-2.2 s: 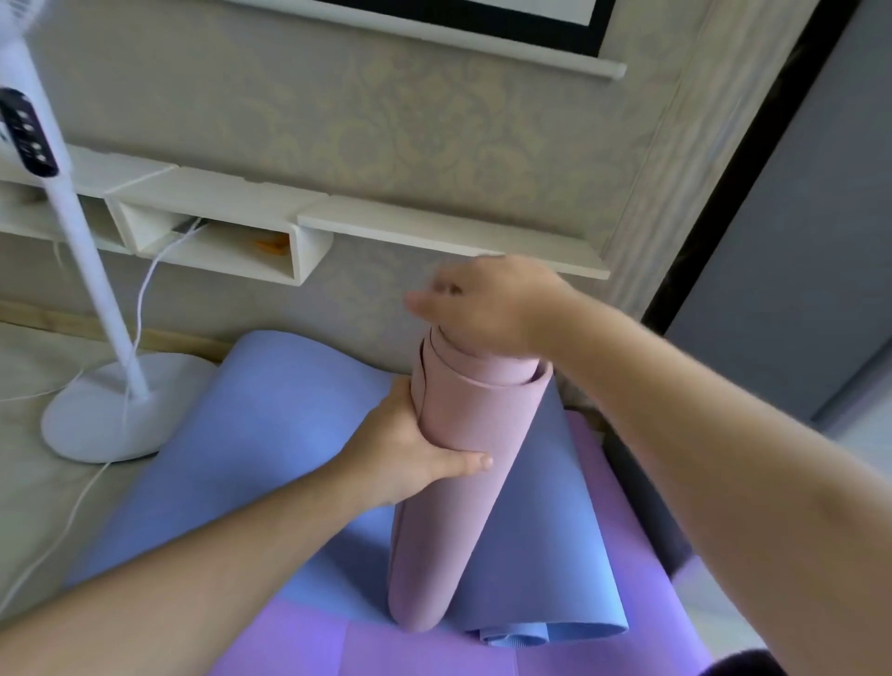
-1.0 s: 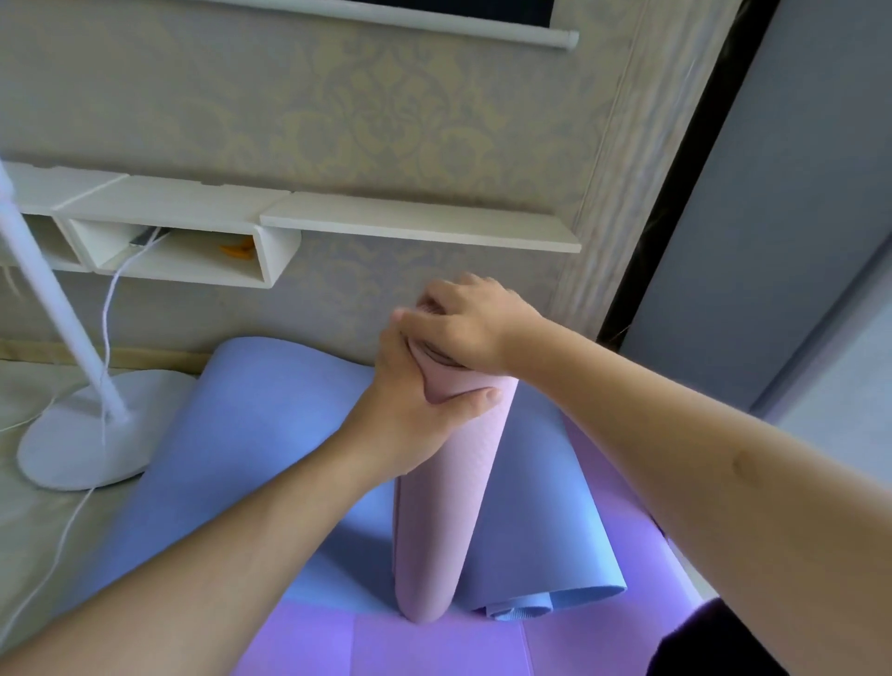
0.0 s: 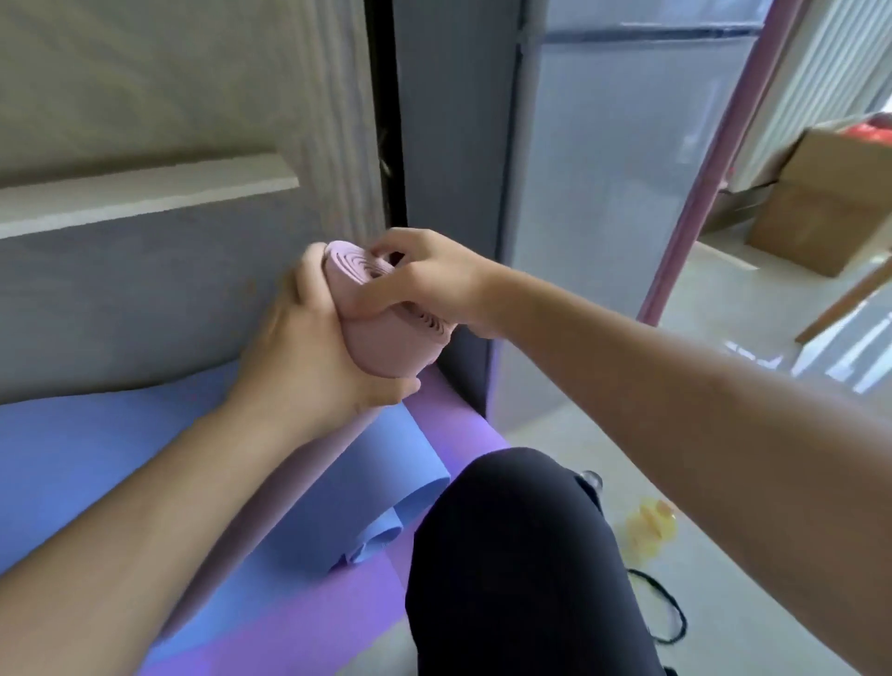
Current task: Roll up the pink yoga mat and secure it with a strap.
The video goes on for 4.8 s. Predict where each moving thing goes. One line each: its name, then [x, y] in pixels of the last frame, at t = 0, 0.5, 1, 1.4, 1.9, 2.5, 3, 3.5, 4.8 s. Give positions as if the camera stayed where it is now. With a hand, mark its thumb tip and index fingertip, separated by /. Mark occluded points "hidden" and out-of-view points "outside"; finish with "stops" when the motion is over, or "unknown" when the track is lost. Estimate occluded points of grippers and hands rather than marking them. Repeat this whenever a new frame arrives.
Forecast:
pink yoga mat: [314, 453] [572, 471] [472, 461] [457, 461] outside outside outside [103, 627] [123, 612]
black elastic loop strap: [655, 606] [655, 606] [644, 579] [585, 393] [133, 263] outside outside [13, 461] [23, 479]
left hand: [415, 387]/[348, 259] [596, 499]/[575, 427] [592, 504]/[584, 434] [531, 436]/[515, 351] [108, 379]/outside [10, 558]/outside outside outside outside
right hand: [351, 311]/[363, 275] [591, 450]/[576, 430] [625, 604]/[618, 596] [585, 383]/[560, 370] [136, 256]/[148, 232] outside outside [51, 401]/[86, 437] [173, 379]/[130, 398]

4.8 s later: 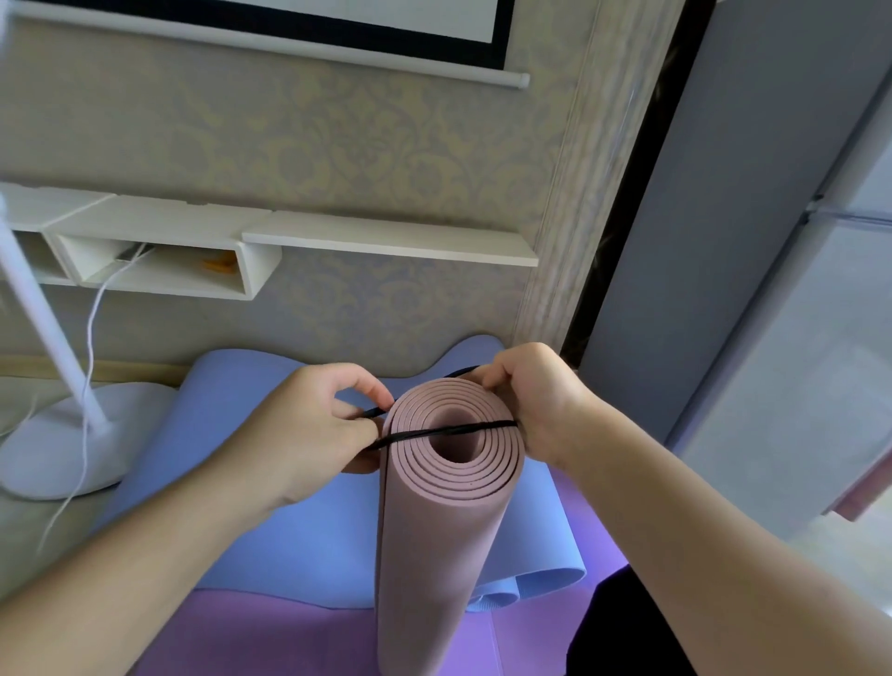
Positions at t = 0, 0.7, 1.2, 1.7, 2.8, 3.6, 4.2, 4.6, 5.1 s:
pink yoga mat: [435, 544] [435, 555] [426, 525] [442, 524] [442, 536] [434, 537] [427, 510] [480, 452] [782, 400]
black elastic loop strap: [440, 428] [433, 400] [500, 407] [473, 403] [455, 502] [433, 571] [423, 530] [497, 463] [816, 424]
left hand: [366, 425]/[390, 417] [490, 518]/[425, 400] [471, 460]/[415, 379] [452, 440]/[475, 392] [385, 406]/[390, 430] [357, 520]/[385, 526] [402, 533]/[392, 509] [489, 484]/[481, 446] [854, 433]/[806, 397]
right hand: [496, 394]/[453, 395] [473, 368]/[471, 384] [454, 431]/[458, 388] [444, 459]/[496, 357] [486, 336]/[468, 388] [487, 518]/[478, 536] [472, 519]/[473, 490] [518, 438]/[538, 404] [879, 400]/[876, 365]

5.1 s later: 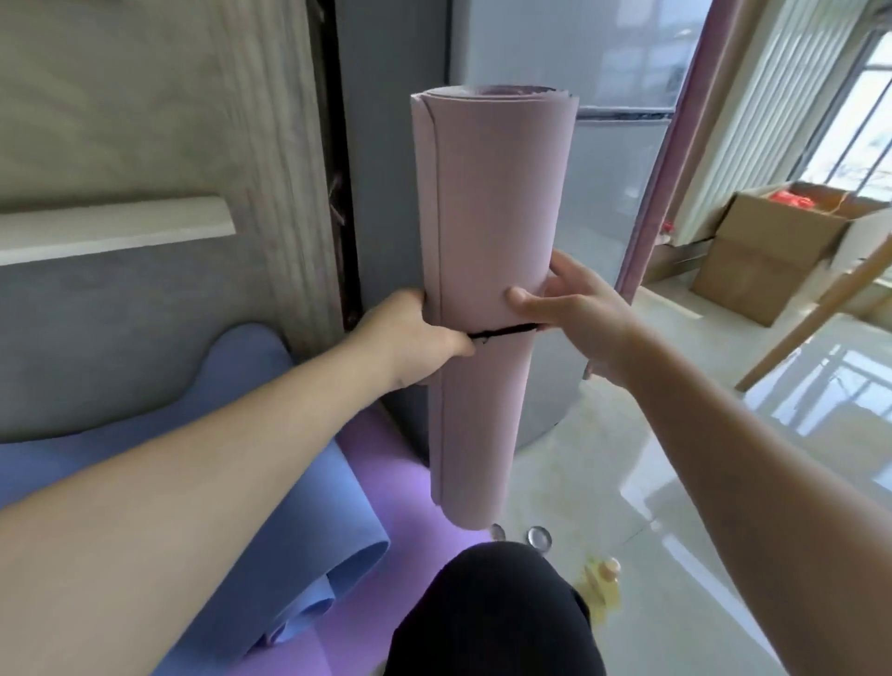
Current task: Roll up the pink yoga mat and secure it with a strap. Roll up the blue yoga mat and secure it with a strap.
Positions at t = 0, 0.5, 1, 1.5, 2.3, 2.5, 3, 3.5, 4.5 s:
pink yoga mat: [485, 314] [539, 351] [555, 356] [408, 435] stops
black elastic loop strap: [502, 332] [530, 384] [543, 391] [558, 385] [558, 385] [558, 385] hidden hidden hidden
blue yoga mat: [181, 404] [181, 404] [181, 404] [181, 404] [181, 404] [181, 404] [72, 563] [72, 554] [101, 557]
left hand: [488, 344]/[465, 315] [517, 387]/[516, 358] [526, 389]/[531, 347] [427, 412]/[451, 389] [300, 476]/[314, 461] [246, 507]/[257, 495] [178, 515]/[174, 529] outside outside
right hand: [507, 302]/[508, 265] [554, 358]/[549, 326] [570, 370]/[566, 342] [602, 391]/[598, 366] [411, 452]/[400, 455] [349, 484]/[361, 481] [258, 509]/[271, 490] [142, 541]/[164, 534] [176, 468]/[79, 469]

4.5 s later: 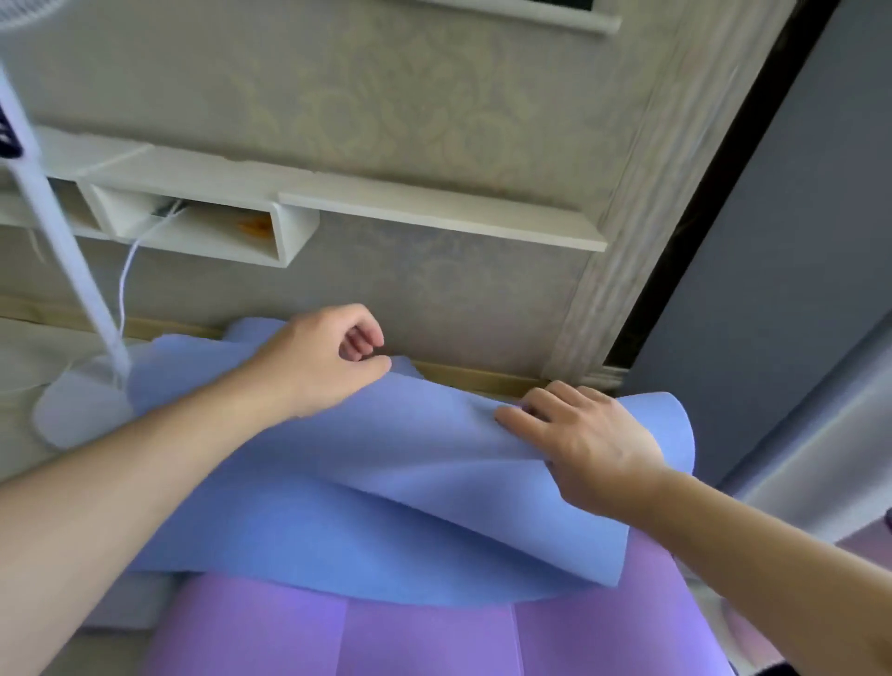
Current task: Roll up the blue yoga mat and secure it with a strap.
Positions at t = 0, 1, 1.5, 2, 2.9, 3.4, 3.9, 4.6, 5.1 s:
blue yoga mat: [390, 460] [413, 481] [400, 471] [415, 474] [381, 490] [376, 503] [365, 499] [378, 518] [375, 526]
left hand: [389, 369]/[380, 353] [432, 478]/[402, 434] [398, 434]/[364, 392] [444, 451]/[394, 425] [383, 432]/[323, 405] [385, 418]/[330, 406] [371, 389]/[331, 386] [389, 446]/[337, 409] [375, 458]/[324, 415]
right hand: [569, 449]/[512, 415] [497, 453]/[490, 421] [484, 471]/[486, 370] [536, 408]/[527, 385] [462, 448]/[506, 415] [415, 430]/[447, 423] [412, 419]/[453, 420] [426, 454]/[470, 426] [430, 467]/[491, 433]

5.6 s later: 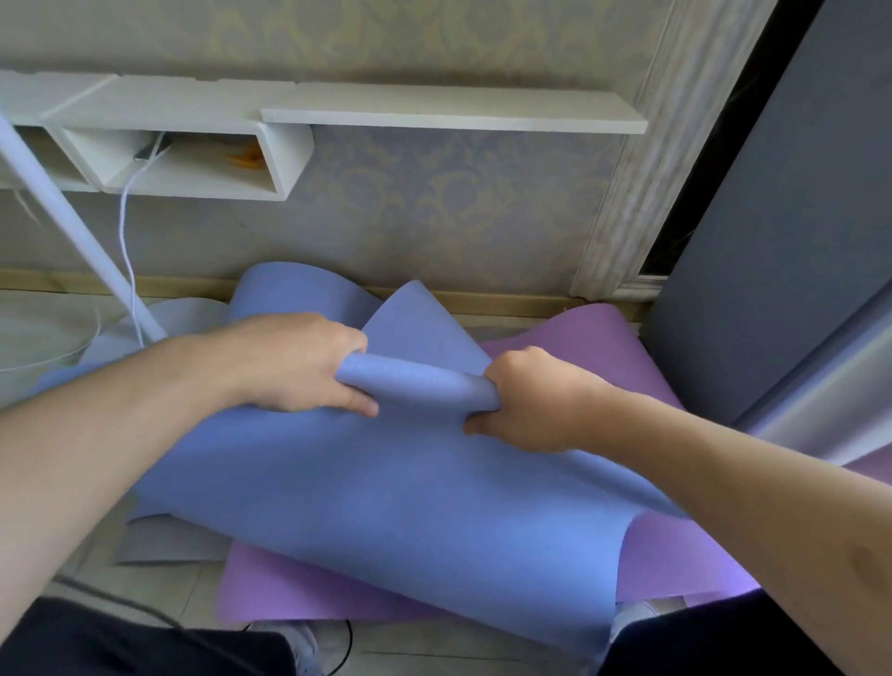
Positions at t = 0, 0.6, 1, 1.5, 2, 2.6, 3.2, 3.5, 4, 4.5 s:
blue yoga mat: [404, 460] [419, 456] [408, 444] [418, 470] [416, 464] [416, 474] [420, 474] [421, 474] [420, 479] [425, 481]
left hand: [377, 403]/[334, 377] [396, 376]/[335, 378] [390, 346]/[368, 328] [408, 386]/[373, 366] [407, 373]/[377, 374] [422, 418]/[391, 384] [429, 395]/[415, 390] [432, 393]/[412, 409] [431, 430]/[392, 424] [446, 441]/[410, 403]
right hand: [469, 423]/[504, 418] [488, 383]/[525, 389] [496, 358]/[502, 352] [477, 407]/[512, 383] [481, 394]/[497, 388] [467, 432]/[496, 410] [475, 409]/[485, 408] [457, 426]/[484, 414] [459, 460]/[470, 411] [474, 417]/[469, 398]

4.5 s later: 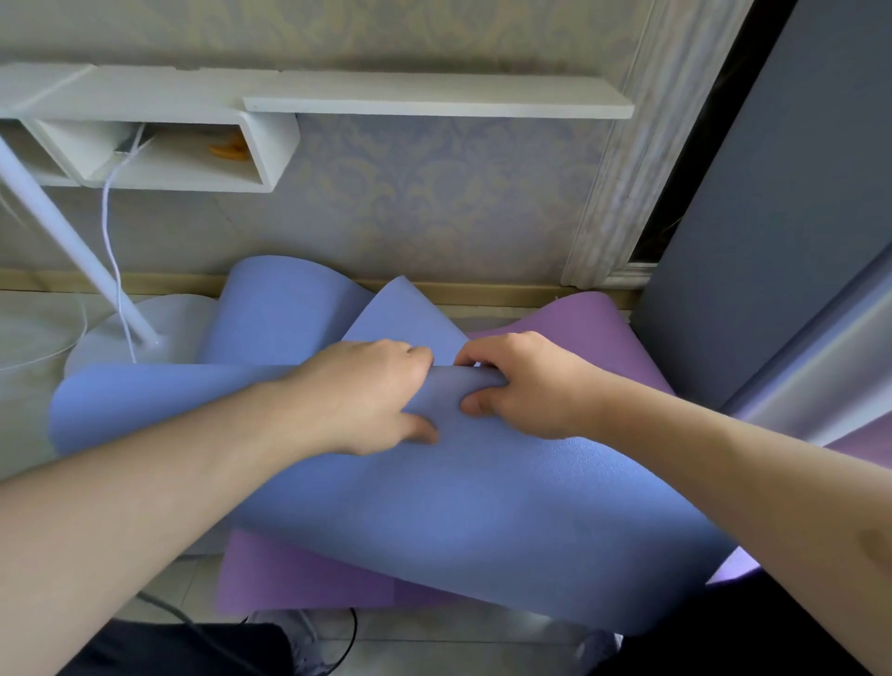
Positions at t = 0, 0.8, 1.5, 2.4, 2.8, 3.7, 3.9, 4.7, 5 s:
blue yoga mat: [418, 467] [418, 468] [433, 459] [442, 454] [441, 452] [451, 444] [452, 449] [456, 436] [458, 418]
left hand: [438, 427]/[401, 390] [436, 432]/[387, 413] [430, 428]/[406, 392] [430, 430]/[415, 400] [430, 431]/[410, 395] [436, 425]/[426, 373] [447, 432]/[424, 391] [436, 436]/[415, 375] [427, 410]/[396, 371]
right hand: [466, 403]/[460, 384] [458, 453]/[480, 405] [463, 431]/[484, 406] [474, 438]/[485, 396] [474, 447]/[486, 382] [477, 426]/[487, 374] [486, 445]/[488, 377] [490, 414]/[489, 372] [508, 412]/[506, 349]

